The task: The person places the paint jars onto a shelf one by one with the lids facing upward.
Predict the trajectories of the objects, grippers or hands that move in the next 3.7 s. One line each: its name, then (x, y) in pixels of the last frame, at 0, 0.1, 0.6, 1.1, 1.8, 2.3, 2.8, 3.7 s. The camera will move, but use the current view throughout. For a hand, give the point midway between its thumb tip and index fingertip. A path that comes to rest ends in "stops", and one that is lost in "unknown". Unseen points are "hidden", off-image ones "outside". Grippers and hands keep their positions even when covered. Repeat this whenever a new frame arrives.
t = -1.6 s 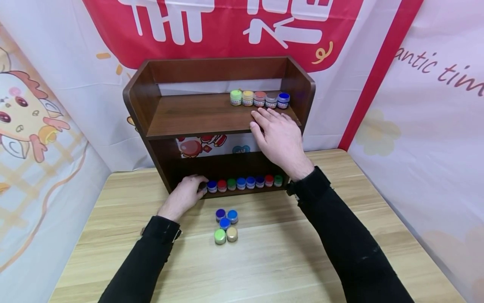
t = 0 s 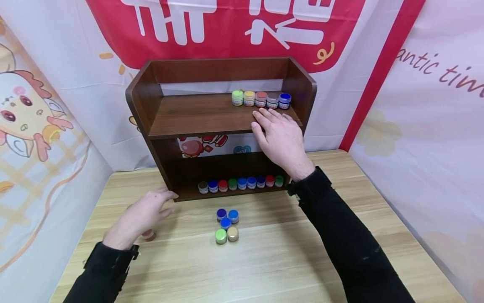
brown-lidded paint jar: (149, 235) (149, 235) (149, 235) (151, 231) (161, 220) (175, 213) (186, 213) (188, 215)
left hand: (174, 205) (172, 207) (155, 221) (148, 229) (160, 221) (177, 216) (186, 216) (191, 217)

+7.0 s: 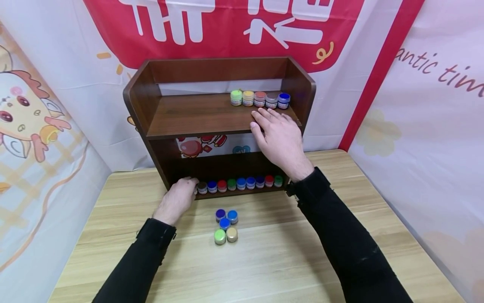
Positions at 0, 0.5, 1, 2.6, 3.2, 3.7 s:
left hand: (193, 189) (197, 184) (210, 193) (219, 210) stops

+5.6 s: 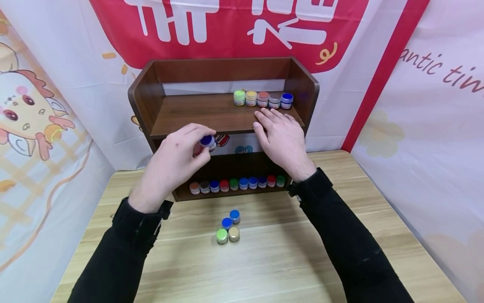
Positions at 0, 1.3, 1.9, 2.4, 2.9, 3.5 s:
purple-lidded paint jar: (209, 143) (223, 108) stops
left hand: (208, 142) (224, 107) (218, 109) (218, 126) (224, 148) (233, 176)

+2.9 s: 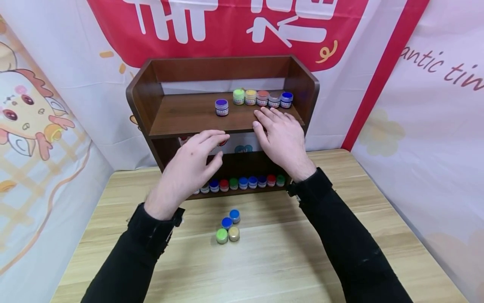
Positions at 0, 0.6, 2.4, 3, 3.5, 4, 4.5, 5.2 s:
light blue-lidded paint jar: (234, 216) (234, 216) (235, 208) (227, 187) (218, 169) (210, 150) (204, 127) (203, 116)
left hand: (223, 147) (233, 175) (235, 208) (229, 187) (219, 168) (209, 149) (202, 125) (200, 110)

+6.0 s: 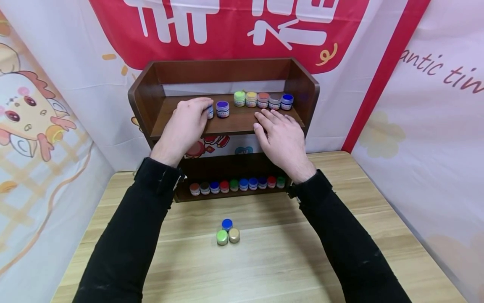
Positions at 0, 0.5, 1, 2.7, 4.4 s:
left hand: (209, 108) (211, 105) (210, 107) (230, 173) (228, 227)

